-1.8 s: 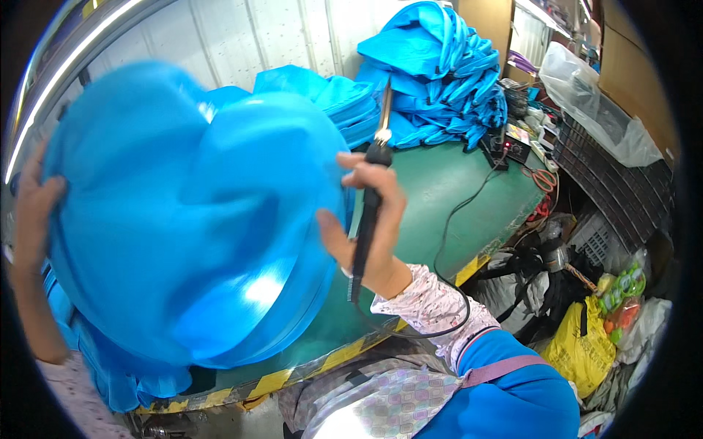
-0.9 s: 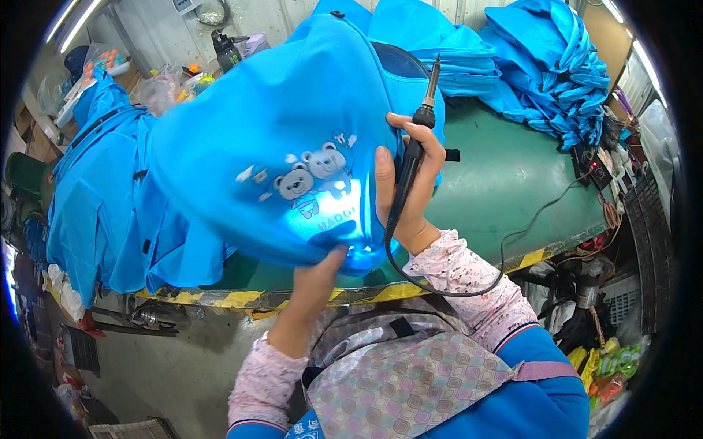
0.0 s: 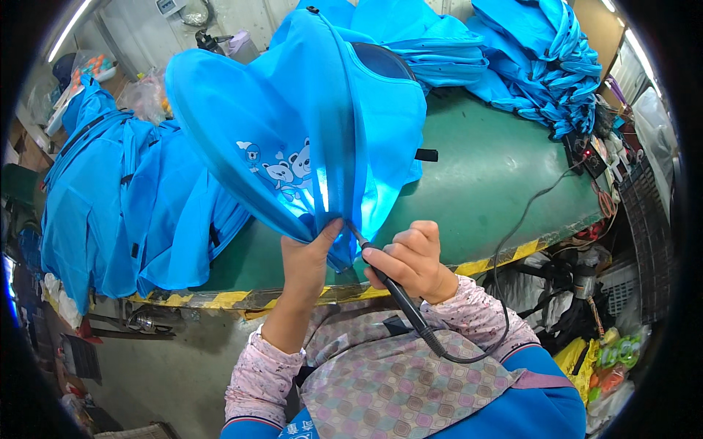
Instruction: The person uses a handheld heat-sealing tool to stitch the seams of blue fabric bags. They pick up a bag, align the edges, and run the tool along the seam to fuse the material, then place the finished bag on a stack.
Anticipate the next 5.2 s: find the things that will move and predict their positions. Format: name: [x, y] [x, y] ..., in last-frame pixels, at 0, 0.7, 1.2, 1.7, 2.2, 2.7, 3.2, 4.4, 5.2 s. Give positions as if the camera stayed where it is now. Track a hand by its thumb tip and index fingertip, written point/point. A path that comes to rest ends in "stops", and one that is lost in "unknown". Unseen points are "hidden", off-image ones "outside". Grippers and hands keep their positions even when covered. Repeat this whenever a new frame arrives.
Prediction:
black soldering iron: [391, 283] [395, 288] [408, 262] [425, 130] [476, 149] [480, 152] [408, 172] [434, 114] [431, 194]
blue fabric bag with bear print: [308, 137] [328, 139] [330, 135] [331, 95] outside [427, 25] stops
blue fabric bag with bear print: [185, 209] [185, 209] [185, 209] [185, 209] [185, 209] [185, 209] [196, 139] [273, 145] [303, 149]
left hand: [338, 220]/[328, 204] [329, 234]/[321, 227] [335, 235]/[325, 230] [353, 233]/[326, 200] [394, 31]/[400, 2] [305, 187]/[293, 156] [187, 180]/[168, 185] [245, 302]/[234, 281] [350, 234]/[344, 224]
right hand: [368, 263]/[368, 250] [362, 278]/[363, 259] [364, 259]/[370, 231] [386, 148]/[420, 107] [449, 154]/[472, 136] [461, 162]/[474, 141] [388, 189]/[397, 162] [400, 107]/[440, 81] [402, 201]/[417, 182]

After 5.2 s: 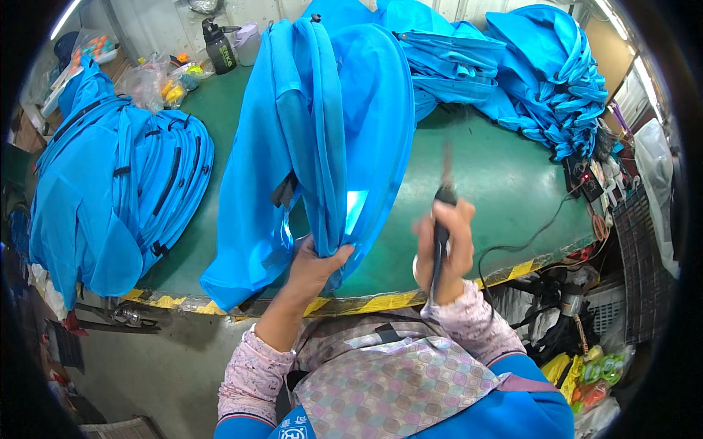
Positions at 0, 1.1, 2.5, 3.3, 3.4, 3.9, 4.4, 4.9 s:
black soldering iron: [443, 217] [402, 172] [423, 266] [535, 163] [603, 178] [396, 134] [454, 262] [399, 316]
blue fabric bag with bear print: [313, 159] [297, 153] [311, 153] [290, 161] [294, 166] [277, 164] [327, 144] [327, 145]
left hand: [353, 247]/[346, 236] [314, 252]/[297, 228] [338, 242]/[317, 229] [147, 79]/[168, 31] [131, 41]/outside [317, 353]/[308, 312] [349, 246]/[336, 218] [350, 239]/[338, 224]
right hand: [412, 221]/[432, 205] [378, 182]/[385, 164] [384, 257]/[383, 235] [486, 174]/[527, 148] [567, 190]/[598, 161] [355, 158]/[387, 126] [410, 266]/[426, 253] [378, 299]/[382, 289]

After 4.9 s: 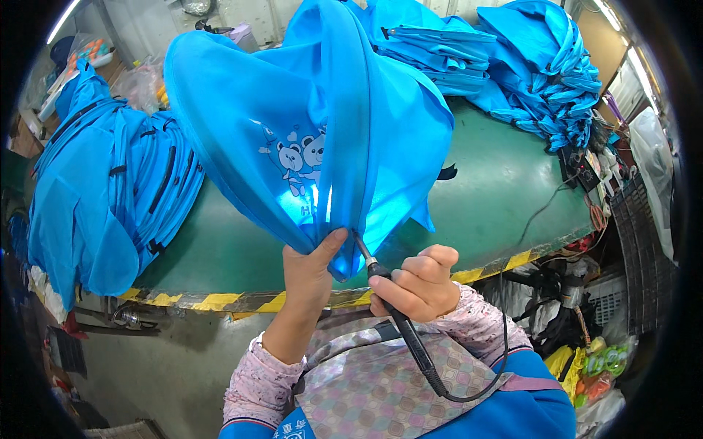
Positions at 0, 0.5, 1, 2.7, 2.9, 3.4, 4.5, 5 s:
black soldering iron: [393, 305] [417, 277] [368, 306] [490, 155] [491, 156] [461, 160] [424, 144] [344, 143]
blue fabric bag with bear print: [319, 137] [316, 137] [344, 132] [434, 29] [437, 41] stops
blue fabric bag with bear print: [90, 198] [90, 198] [90, 198] [90, 198] [90, 198] [90, 198] [120, 126] [218, 188]
left hand: [343, 229]/[331, 216] [321, 245]/[304, 234] [329, 236]/[315, 236] [452, 85]/[457, 59] [434, 112]/[446, 84] [67, 150]/[60, 132] [123, 28]/[110, 54] [165, 278]/[131, 283]
right hand: [372, 288]/[374, 277] [380, 299]/[391, 269] [351, 291]/[342, 278] [468, 151]/[486, 136] [471, 150]/[485, 135] [444, 163]/[460, 140] [381, 165]/[417, 126] [314, 163]/[325, 125]

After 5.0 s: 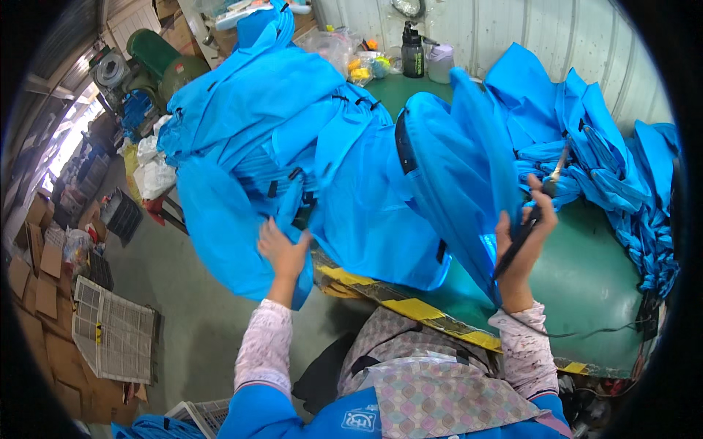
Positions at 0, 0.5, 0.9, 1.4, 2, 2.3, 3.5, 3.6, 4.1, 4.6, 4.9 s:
black soldering iron: [535, 214] [581, 234] [581, 250] [593, 249] [587, 241] [586, 241] [537, 340] [520, 345] [540, 330] [545, 271] [553, 317]
blue fabric bag with bear print: [434, 192] [466, 194] [467, 183] [468, 192] [471, 190] [485, 191] [482, 185] [475, 184] [481, 187] [489, 200] [496, 202]
blue fabric bag with bear print: [242, 165] [271, 86] [258, 107] [268, 138] [286, 88] [349, 115] stops
left hand: [307, 225]/[273, 211] [250, 22]/[227, 29] [397, 76]/[384, 53] [253, 242]/[249, 217] [317, 117]/[301, 93] [401, 336]/[396, 330] [488, 274]/[485, 245] [488, 272]/[483, 243] [490, 277]/[488, 250] [474, 284]/[473, 268] [491, 285]/[494, 275]
right hand: [506, 215]/[531, 195] [548, 226]/[582, 215] [547, 249]/[590, 238] [566, 245]/[602, 234] [553, 242]/[594, 229] [558, 232]/[596, 224] [522, 329]/[533, 320] [505, 327]/[518, 317] [516, 314]/[532, 302] [504, 274]/[543, 257] [536, 310]/[548, 296]

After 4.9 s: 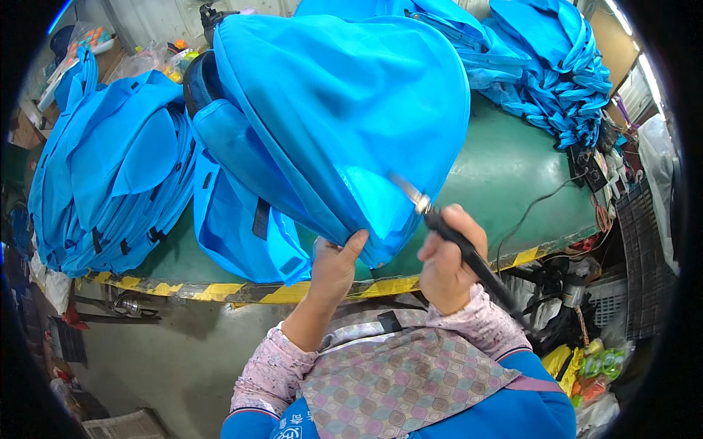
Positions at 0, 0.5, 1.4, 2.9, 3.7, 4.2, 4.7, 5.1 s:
black soldering iron: [456, 239] [410, 297] [471, 139] [422, 288] [412, 299] [384, 302] [470, 196] [420, 136]
blue fabric bag with bear print: [330, 137] [336, 136] [319, 139] [300, 131] [309, 130] [354, 132] [330, 130] [321, 95]
left hand: [362, 231]/[363, 216] [367, 230]/[356, 217] [265, 230]/[252, 227] [332, 231]/[311, 200] [315, 250]/[309, 242] [336, 234]/[321, 232] [313, 230]/[302, 224] [344, 246]/[327, 211]
right hand: [427, 240]/[432, 218] [381, 278]/[385, 262] [442, 143]/[468, 119] [391, 286]/[392, 266] [379, 291]/[382, 274] [360, 281]/[357, 272] [443, 191]/[466, 172] [349, 164]/[403, 112]

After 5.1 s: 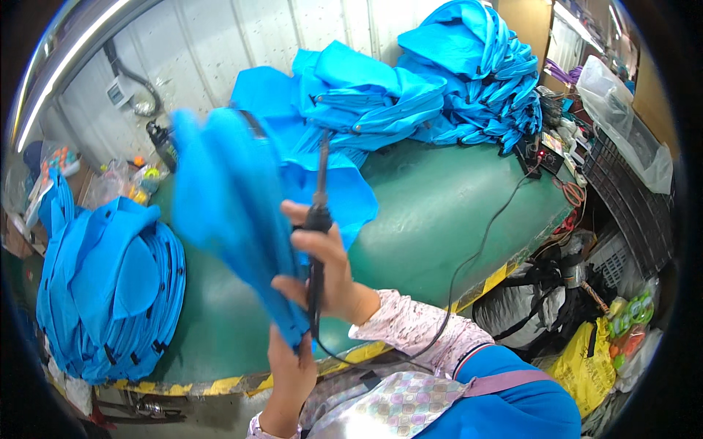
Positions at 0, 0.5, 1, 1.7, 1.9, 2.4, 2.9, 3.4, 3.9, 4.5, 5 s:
black soldering iron: [317, 241] [408, 228] [405, 229] [338, 278] [323, 254] [324, 237] [340, 281] [359, 358] [313, 301] [341, 297] [299, 294]
blue fabric bag with bear print: [253, 209] [309, 63] [367, 90] stops
blue fabric bag with bear print: [108, 274] [108, 274] [108, 274] [103, 265] [142, 241] [217, 268] [242, 238] [237, 243] [246, 237] [254, 240] [253, 241]
left hand: [307, 333]/[284, 309] [318, 87]/[316, 51] [215, 275]/[204, 256] [63, 281]/[54, 275] [70, 283]/[77, 273] [285, 345]/[270, 323] [308, 318]/[296, 300] [304, 313]/[295, 291] [297, 320]/[283, 304] [298, 326]/[289, 309] [275, 323]/[269, 306]
right hand: [272, 280]/[290, 234] [371, 240]/[401, 214] [387, 246]/[401, 212] [321, 290]/[322, 266] [298, 285]/[324, 222] [287, 248]/[305, 222] [313, 284]/[315, 273] [337, 350]/[331, 340] [306, 314]/[286, 306] [313, 316]/[322, 301] [293, 310]/[274, 306]

